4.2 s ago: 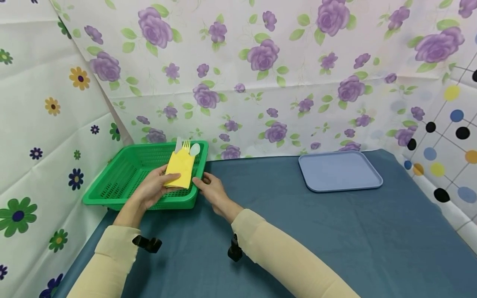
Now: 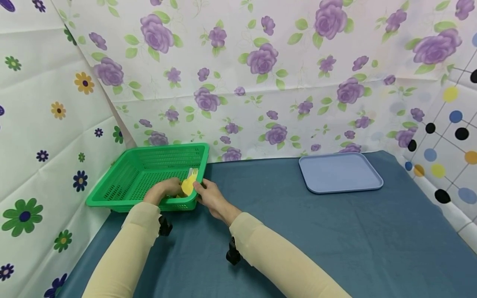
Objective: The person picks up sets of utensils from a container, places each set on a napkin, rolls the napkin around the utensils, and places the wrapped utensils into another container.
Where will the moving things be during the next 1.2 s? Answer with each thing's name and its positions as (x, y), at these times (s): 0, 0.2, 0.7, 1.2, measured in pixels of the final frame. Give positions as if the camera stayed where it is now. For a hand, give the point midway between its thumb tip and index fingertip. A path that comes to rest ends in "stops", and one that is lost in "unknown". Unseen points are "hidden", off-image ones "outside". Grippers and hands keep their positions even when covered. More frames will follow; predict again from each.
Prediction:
right hand: (192, 179) (193, 179) (195, 177) (211, 172)

